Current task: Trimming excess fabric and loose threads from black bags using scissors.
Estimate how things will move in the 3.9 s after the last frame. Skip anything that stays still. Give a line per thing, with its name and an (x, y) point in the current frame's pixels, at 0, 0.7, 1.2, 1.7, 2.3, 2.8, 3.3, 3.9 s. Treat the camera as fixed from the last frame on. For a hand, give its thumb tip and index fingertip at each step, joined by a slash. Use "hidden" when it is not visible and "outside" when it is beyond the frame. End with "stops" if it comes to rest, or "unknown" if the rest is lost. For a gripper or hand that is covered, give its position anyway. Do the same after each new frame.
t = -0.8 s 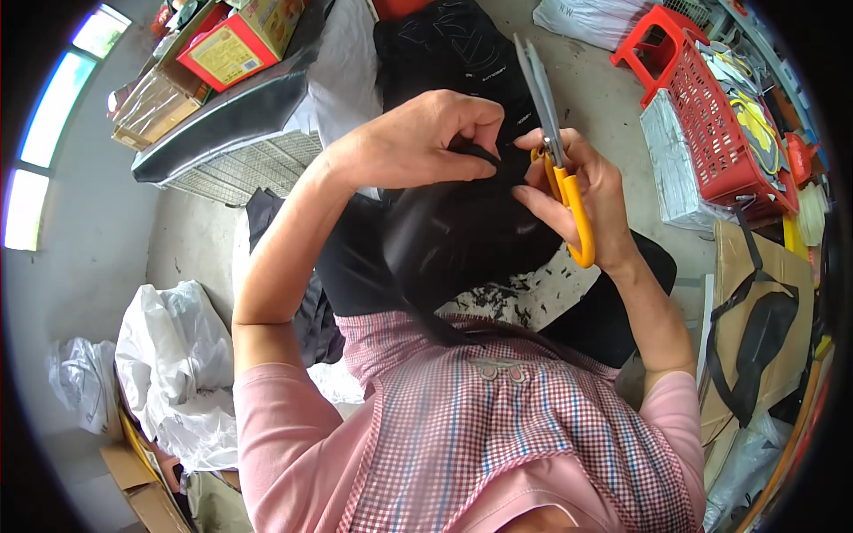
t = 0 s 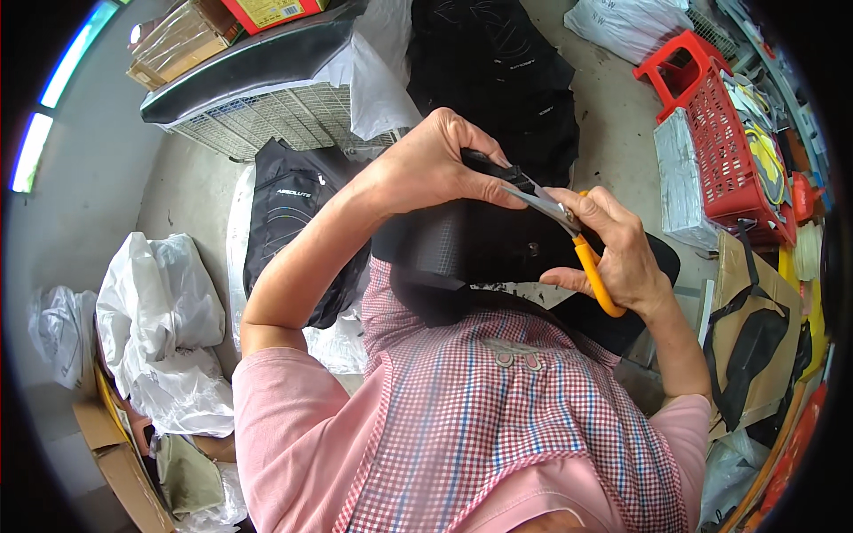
yellow-handled scissors: (570, 227) (666, 148) (520, 213) (532, 212) (552, 211) (547, 257) (512, 268) (795, 292)
black backpack panel with white logo: (480, 240) (475, 160) (418, 202) (434, 216) (437, 236) (436, 238) (468, 243) (460, 255)
left hand: (508, 203)/(505, 189) (371, 99)/(379, 105) (332, 246)/(328, 233) (464, 330)/(479, 303) (502, 237)/(496, 224) (501, 230)/(491, 227) (485, 229)/(468, 220) (485, 213)/(487, 196)
right hand: (541, 275)/(553, 199) (613, 142)/(646, 94) (501, 235)/(505, 215) (510, 239)/(510, 205) (516, 232)/(523, 190) (535, 272)/(536, 233) (518, 261)/(523, 250) (786, 275)/(797, 275)

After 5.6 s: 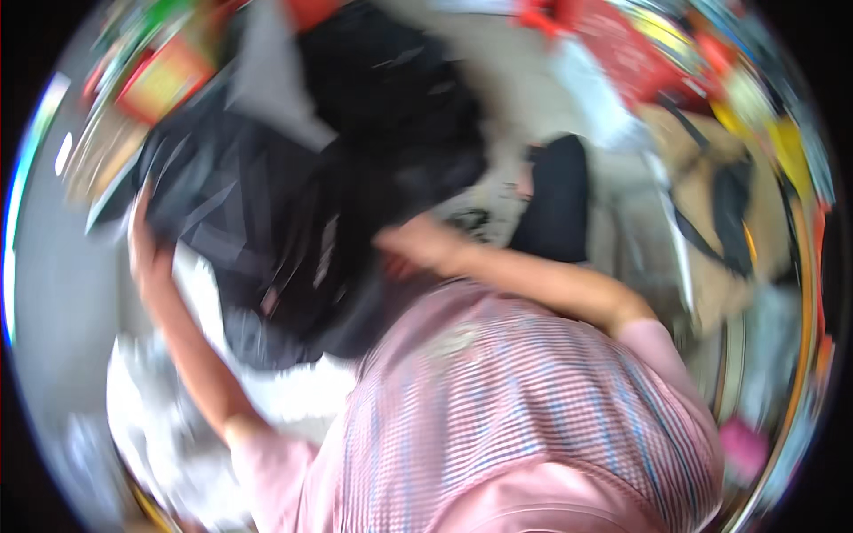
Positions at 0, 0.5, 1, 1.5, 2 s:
black backpack panel with white logo: (273, 213) (185, 299) (257, 289) (275, 307) (275, 307)
black pouch with straps: (730, 207) (730, 207) (730, 207) (730, 207) (731, 189)
left hand: (153, 199)/(156, 184) (153, 394)/(150, 379) (290, 386)/(274, 391) (295, 191)/(296, 177) (699, 137)/(717, 105)
right hand: (380, 239)/(387, 262) (176, 131)/(189, 139) (284, 198)/(279, 191) (673, 205)/(685, 193) (792, 154)/(792, 151)

